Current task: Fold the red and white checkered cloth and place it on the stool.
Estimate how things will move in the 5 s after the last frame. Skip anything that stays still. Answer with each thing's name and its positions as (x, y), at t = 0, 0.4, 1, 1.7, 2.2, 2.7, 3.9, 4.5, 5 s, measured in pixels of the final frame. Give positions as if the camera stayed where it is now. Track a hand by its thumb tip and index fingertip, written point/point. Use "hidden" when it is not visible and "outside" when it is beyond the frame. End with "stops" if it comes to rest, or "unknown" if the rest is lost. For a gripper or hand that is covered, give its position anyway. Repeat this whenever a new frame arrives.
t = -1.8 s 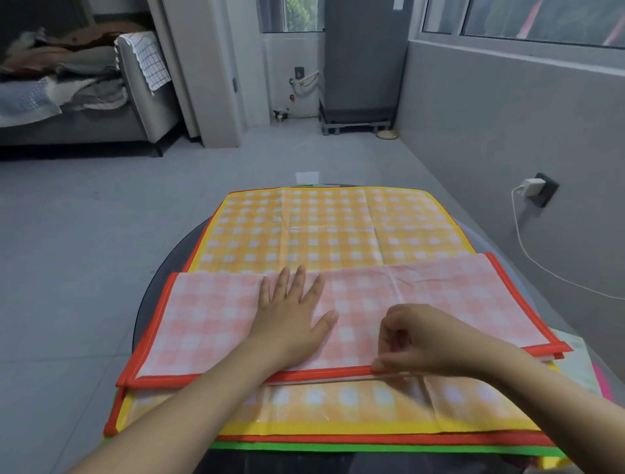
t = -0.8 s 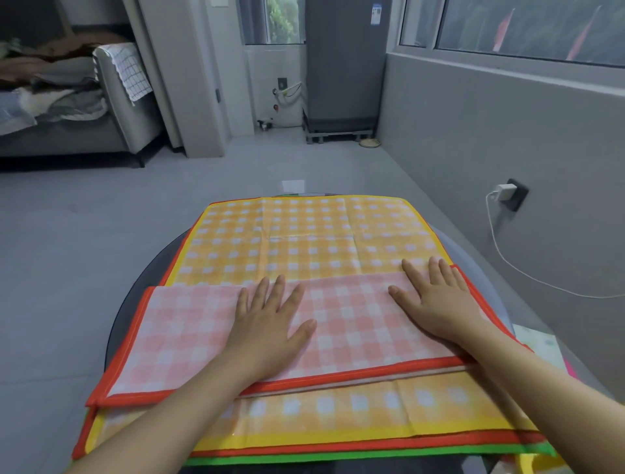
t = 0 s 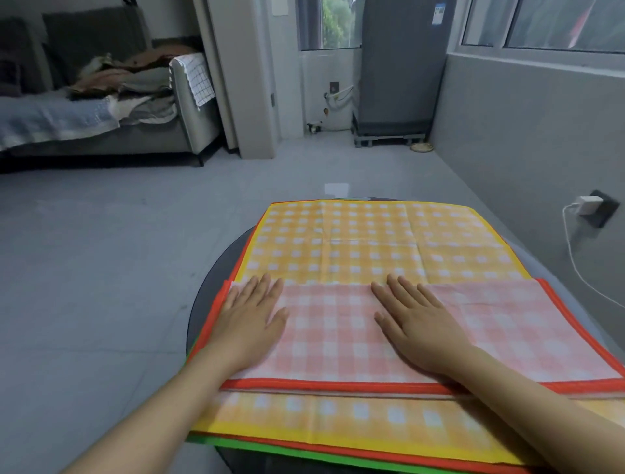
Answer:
red and white checkered cloth, pale pink when folded: (391, 334) (398, 335) (384, 340) (405, 337) (456, 342) (456, 339) (463, 329) stops
left hand: (286, 304)/(279, 273) (272, 296)/(273, 274) (257, 284)/(243, 261) (278, 221)/(276, 241) (395, 247)/(382, 248) (422, 281)/(415, 276) (445, 353)/(433, 302) (442, 350)/(416, 299) (437, 299)/(437, 297)
right hand: (385, 311)/(373, 275) (371, 308)/(361, 283) (320, 377)/(318, 309) (329, 383)/(326, 310) (429, 289)/(415, 293) (425, 351)/(435, 307) (486, 316)/(472, 292) (509, 361)/(508, 311) (492, 326)/(508, 299)

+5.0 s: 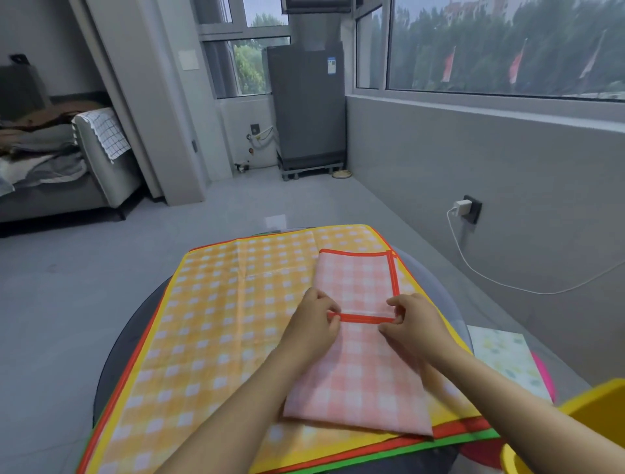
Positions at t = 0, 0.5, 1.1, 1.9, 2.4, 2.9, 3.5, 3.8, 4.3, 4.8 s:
red and white checkered cloth, pale pink when folded: (359, 332) (360, 332) (362, 330) (366, 364) (366, 369) (364, 364) (399, 332) (470, 286) (527, 274) (497, 343)
left hand: (334, 311)/(336, 309) (315, 286)/(314, 296) (291, 284)/(308, 303) (329, 323)/(333, 313) (354, 335)/(343, 303) (314, 325)/(301, 310) (357, 292)/(349, 285) (445, 221)/(434, 242) (498, 263)/(485, 258) (469, 353)/(473, 334)
right hand: (378, 324)/(389, 298) (396, 298)/(401, 312) (402, 285)/(394, 297) (393, 318)/(382, 314) (371, 337)/(368, 303) (395, 319)/(408, 306) (439, 284)/(444, 283) (543, 230)/(529, 245) (585, 278)/(585, 267) (544, 365)/(539, 349)

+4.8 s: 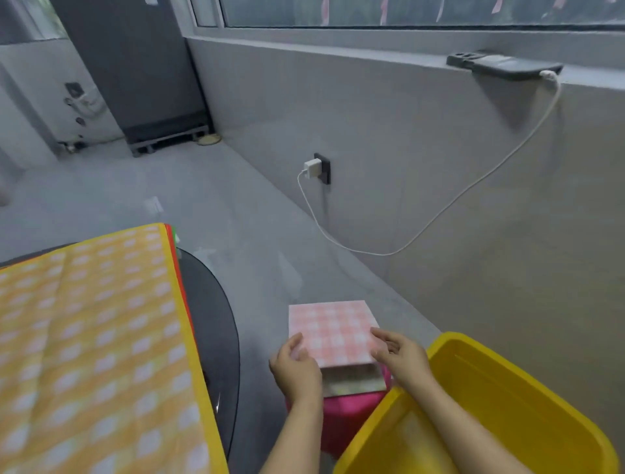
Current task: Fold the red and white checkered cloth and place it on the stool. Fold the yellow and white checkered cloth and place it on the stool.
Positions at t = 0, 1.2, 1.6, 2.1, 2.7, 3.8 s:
red and white checkered cloth, pale pink when folded: (334, 332) (333, 346) (343, 350) stops
left hand: (296, 363)/(302, 336) (320, 368)/(305, 352) (304, 312)/(291, 281) outside outside outside
right hand: (373, 351)/(370, 330) (370, 365)/(369, 345) (347, 300)/(349, 276) outside outside outside

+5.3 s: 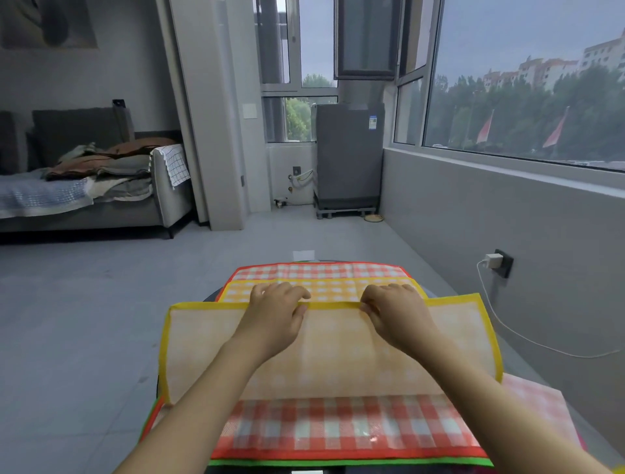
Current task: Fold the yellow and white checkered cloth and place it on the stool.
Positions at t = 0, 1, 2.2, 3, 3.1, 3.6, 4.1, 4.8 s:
yellow and white checkered cloth: (330, 342) (327, 346) (329, 346) (322, 371) (322, 373) (323, 359) (332, 377) (331, 382)
left hand: (307, 297)/(310, 292) (328, 360)/(327, 329) (259, 350)/(256, 323) (297, 274)/(298, 271) (297, 275)/(297, 273) (297, 262)/(294, 266) (292, 318)/(288, 321) (299, 416)/(294, 419)
right hand: (361, 297)/(362, 296) (340, 346)/(338, 324) (344, 341)/(339, 317) (345, 271)/(345, 269) (343, 272)/(344, 273) (350, 256)/(350, 256) (367, 307)/(366, 310) (373, 401)/(374, 401)

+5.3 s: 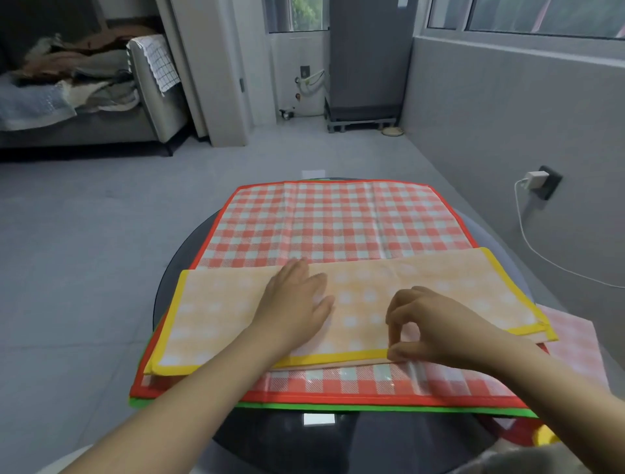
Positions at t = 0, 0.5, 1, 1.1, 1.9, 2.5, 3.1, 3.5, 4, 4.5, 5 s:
yellow and white checkered cloth: (347, 311) (344, 312) (344, 317) (346, 317) (345, 312) (350, 313) (343, 311) (366, 309) (417, 310) (416, 309) (409, 308)
left hand: (332, 291)/(326, 270) (344, 293)/(330, 259) (345, 294)/(330, 257) (344, 294)/(329, 256) (261, 291)/(257, 258) (229, 286)/(218, 262) (202, 250)/(205, 251) (254, 204)/(246, 220) (361, 223)/(346, 220) (364, 250)/(369, 246) (361, 270)/(369, 253)
right hand: (380, 352)/(388, 346) (349, 279)/(345, 256) (404, 266)/(410, 240) (416, 263)/(421, 238) (322, 285)/(323, 252) (300, 297)/(295, 274) (279, 351)/(277, 288) (298, 295)/(297, 273) (371, 250)/(360, 275) (384, 312)/(390, 260) (394, 308)/(389, 269)

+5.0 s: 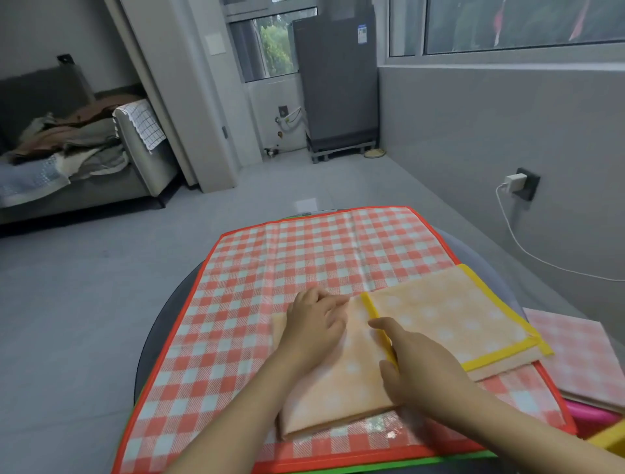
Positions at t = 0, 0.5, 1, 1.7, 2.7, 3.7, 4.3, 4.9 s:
yellow and white checkered cloth: (395, 342) (394, 328) (394, 326) (395, 324) (388, 312) (408, 363) (406, 369) (413, 365)
left hand: (343, 307)/(350, 288) (363, 333)/(347, 329) (380, 346)/(372, 302) (373, 312)/(365, 317) (343, 273)/(344, 285) (368, 322)/(371, 309) (381, 336)/(364, 298) (366, 319)/(352, 303)
right hand: (377, 346)/(368, 304) (411, 307)/(399, 298) (403, 353)/(389, 302) (407, 327)/(415, 302) (433, 282)/(439, 287) (422, 308)/(414, 290) (416, 330)/(419, 292) (423, 302)/(425, 302)

